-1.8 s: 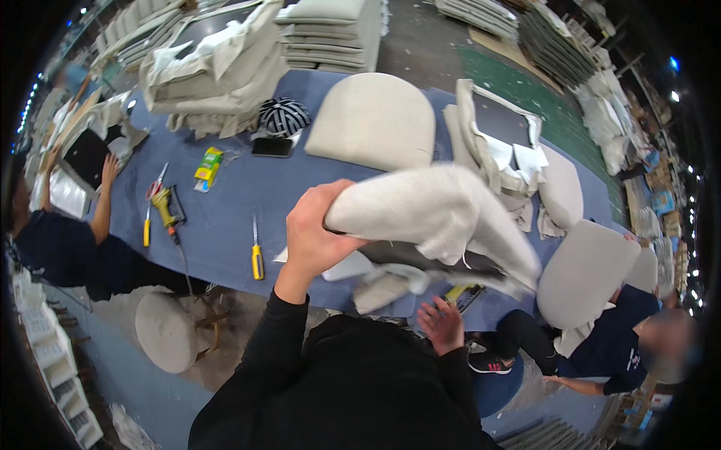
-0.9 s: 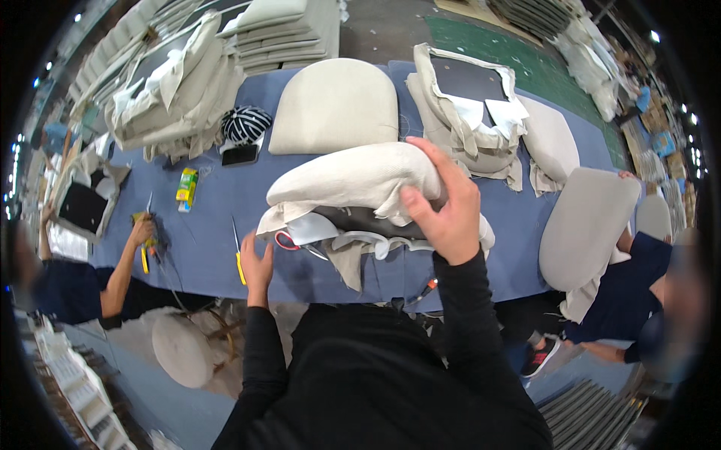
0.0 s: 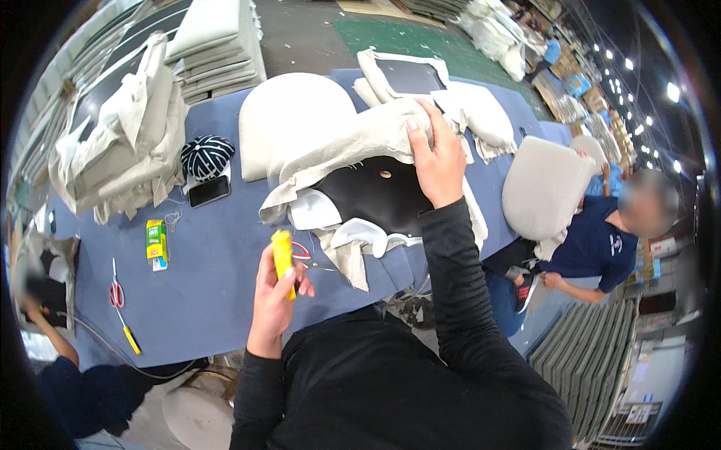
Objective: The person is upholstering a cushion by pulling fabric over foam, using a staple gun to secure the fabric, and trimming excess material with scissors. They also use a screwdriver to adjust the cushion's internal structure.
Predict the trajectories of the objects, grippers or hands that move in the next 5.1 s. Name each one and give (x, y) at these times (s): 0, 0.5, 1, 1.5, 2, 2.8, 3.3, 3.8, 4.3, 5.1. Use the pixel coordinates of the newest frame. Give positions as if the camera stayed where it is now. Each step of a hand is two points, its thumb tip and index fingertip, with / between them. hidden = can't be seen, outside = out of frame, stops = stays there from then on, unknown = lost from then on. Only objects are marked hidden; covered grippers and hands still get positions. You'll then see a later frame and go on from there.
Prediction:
beige fabric-covered cushion with black backing: (366, 180) (385, 177) (389, 171) (392, 177) (404, 180) (404, 166) (387, 166) (396, 169) (418, 208) (407, 230)
yellow-handled screwdriver: (283, 256) (379, 197) (383, 183) (375, 183) (374, 204) (360, 187) (354, 190) (356, 201) (223, 284) (236, 355)
left hand: (294, 271)/(284, 240) (370, 226)/(364, 196) (358, 219)/(374, 185) (328, 230)/(364, 186) (354, 229)/(360, 205) (358, 212)/(346, 190) (352, 212)/(342, 193) (334, 215)/(344, 200) (232, 296)/(248, 288) (229, 337)/(232, 339)
right hand: (410, 123)/(418, 102) (429, 116)/(434, 99) (435, 118)/(439, 101) (426, 126)/(432, 106) (443, 144)/(449, 121) (418, 118)/(415, 102) (398, 116)/(397, 99) (406, 125)/(404, 105) (465, 173)/(419, 160) (453, 188)/(417, 179)

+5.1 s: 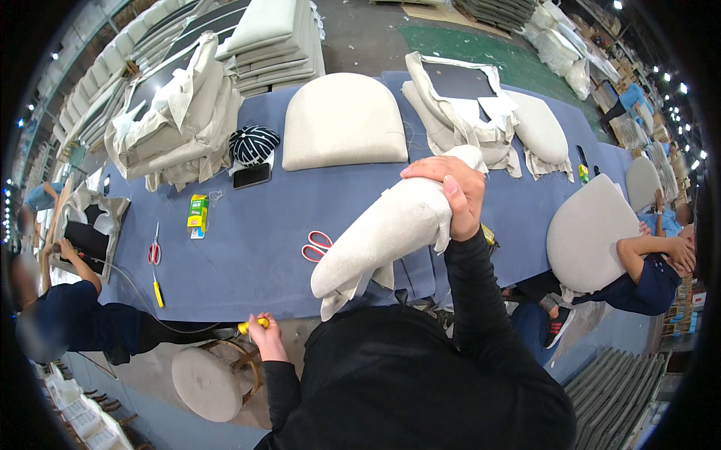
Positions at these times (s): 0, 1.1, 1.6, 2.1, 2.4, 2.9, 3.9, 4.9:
beige fabric-covered cushion with black backing: (392, 225) (457, 199) (451, 178) (391, 154) (389, 145) (344, 155) (311, 114) (325, 138)
yellow-handled screwdriver: (250, 326) (249, 285) stops
left hand: (247, 308)/(250, 310) (447, 264)/(463, 248) (427, 242)/(424, 242) (374, 240)/(377, 217) (372, 232)/(375, 217) (314, 186)/(343, 168) (275, 154)/(256, 117) (300, 163)/(319, 153)
right hand: (445, 185)/(412, 174) (482, 206)/(446, 201) (462, 206)/(428, 201) (402, 178)/(378, 173) (396, 173)/(373, 170) (376, 179)/(346, 148) (286, 160)/(274, 149) (315, 171)/(307, 161)

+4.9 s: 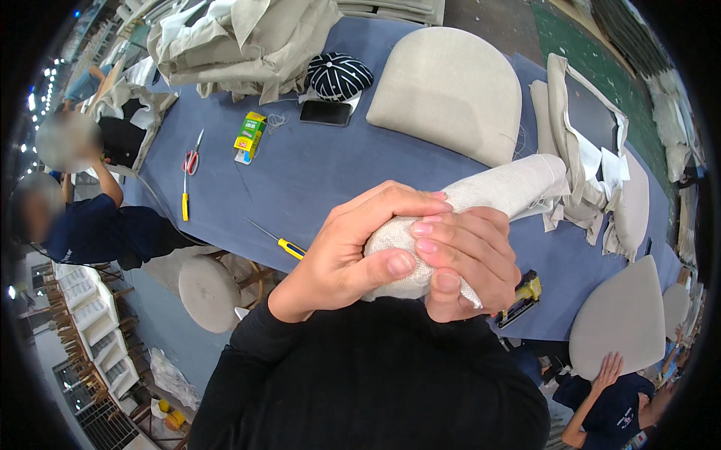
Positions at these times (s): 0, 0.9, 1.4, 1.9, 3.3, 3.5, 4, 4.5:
beige fabric-covered cushion with black backing: (462, 214) (480, 268) (511, 321) (521, 326) (500, 326) (495, 325) (499, 319) (384, 209)
left hand: (412, 264)/(436, 210) (444, 336)/(461, 314) (464, 388)/(491, 376) (458, 400)/(480, 384) (455, 384)/(491, 317) (459, 381)/(499, 312) (452, 350)/(474, 304) (226, 285)/(230, 226)
right hand: (424, 261)/(420, 242) (478, 328)/(465, 297) (495, 396)/(498, 370) (474, 401)/(486, 385) (473, 381)/(479, 362) (470, 385)/(477, 365) (455, 382)/(469, 361) (446, 284)/(447, 278)

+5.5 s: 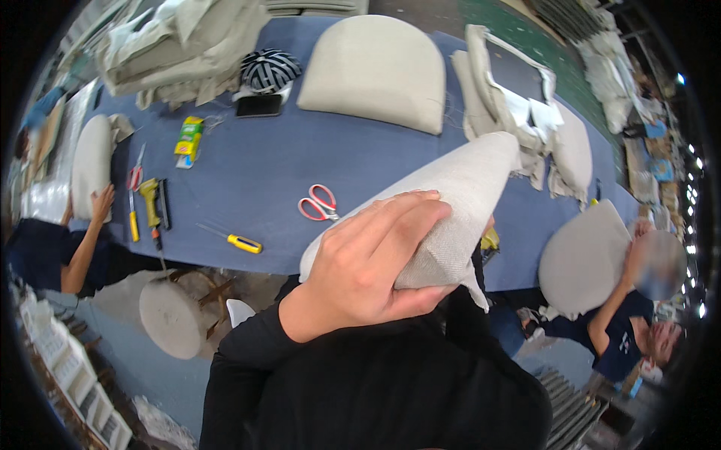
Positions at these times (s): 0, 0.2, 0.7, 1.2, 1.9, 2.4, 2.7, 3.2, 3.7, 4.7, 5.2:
beige fabric-covered cushion with black backing: (434, 214) (453, 217) (450, 219) (463, 232) (474, 247) (446, 240) (435, 225) (441, 219) (426, 202) (469, 242) (464, 213)
small pale yellow block: (520, 204) (550, 218) (474, 318) (531, 285) (576, 389) (459, 381) (421, 345) (425, 329) hidden hidden hidden
left hand: (441, 278)/(442, 208) (459, 285)/(466, 224) (452, 281)/(463, 226) (441, 322)/(470, 304) (438, 302)/(450, 281) (425, 301)/(449, 243) (430, 294)/(446, 238) (430, 286)/(445, 226) (400, 226)/(393, 151) (439, 268)/(460, 217) (442, 215)/(467, 175)
right hand: (480, 195)/(476, 196) (549, 220)/(537, 220) (474, 260)/(486, 262) (535, 240)/(510, 253) (471, 285)/(478, 290) (440, 283)/(459, 290) (436, 273)/(460, 283) (441, 266)/(466, 275) (389, 239)/(387, 248) (430, 229)/(436, 227) (461, 225)/(480, 182)

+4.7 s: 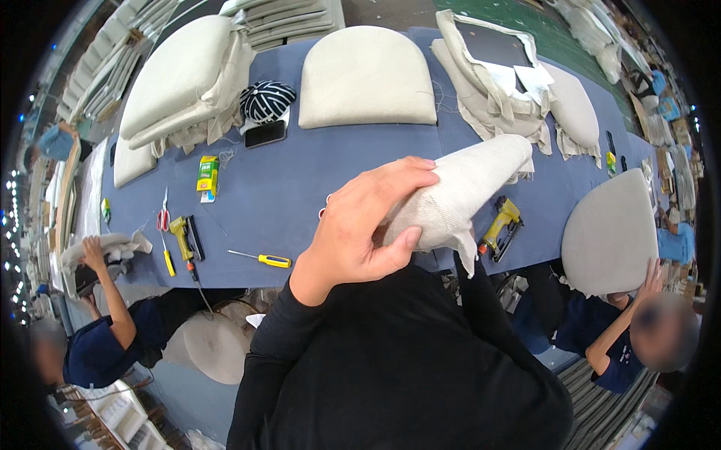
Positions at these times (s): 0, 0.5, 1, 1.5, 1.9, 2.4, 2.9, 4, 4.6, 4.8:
beige fabric-covered cushion with black backing: (445, 197) (433, 171) (423, 126) (420, 123) (420, 136) (412, 138) (409, 140) (421, 166) (428, 176) (419, 190)
small pale yellow block: hidden hidden hidden hidden hidden hidden hidden hidden (471, 198) (550, 213)
left hand: (422, 228)/(431, 177) (413, 178)/(425, 136) (377, 138)/(385, 131) (375, 145)/(383, 138) (396, 184)/(397, 155) (376, 162)/(371, 153) (404, 205)/(381, 127) (388, 217)/(345, 156) (424, 231)/(402, 167) (439, 245)/(425, 181)
right hand: (448, 215)/(454, 213) (434, 183)/(442, 140) (387, 159)/(406, 134) (391, 161)/(408, 140) (402, 183)/(413, 162) (389, 184)/(402, 160) (394, 189)/(405, 168) (467, 196)/(468, 190) (471, 205)/(469, 212) (545, 214)/(532, 223)

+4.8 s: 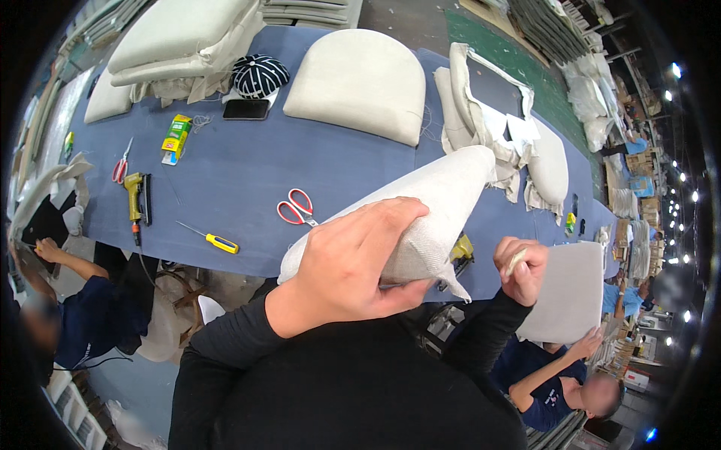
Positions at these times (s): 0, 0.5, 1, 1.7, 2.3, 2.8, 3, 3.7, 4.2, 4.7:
beige fabric-covered cushion with black backing: (411, 214) (398, 210) (402, 213) (415, 187) (422, 179) (417, 177) (411, 175) (411, 169) (412, 177) (348, 231)
yellow pneumatic staple gun: (461, 253) (461, 253) (461, 253) (461, 253) (461, 253) (449, 241) (449, 267) (436, 256) (446, 272) (445, 287)
small pale yellow block: (515, 261) (449, 253) (440, 248) hidden hidden hidden hidden hidden hidden hidden
left hand: (414, 270)/(422, 207) (424, 275)/(432, 210) (420, 270)/(427, 209) (381, 222)/(376, 163) (387, 206)/(383, 153) (400, 188)/(392, 140) (400, 179)/(394, 132) (369, 180)/(382, 130) (384, 203)/(380, 143) (217, 219)/(206, 188)
right hand: (511, 261)/(495, 266) (450, 259)/(461, 275) (450, 259)/(457, 275) (389, 236)/(385, 241) (433, 254)/(454, 253) (445, 247)/(450, 239) (438, 272)/(456, 239) (432, 255)/(447, 221) (422, 264)/(428, 243) (408, 260)/(436, 246)

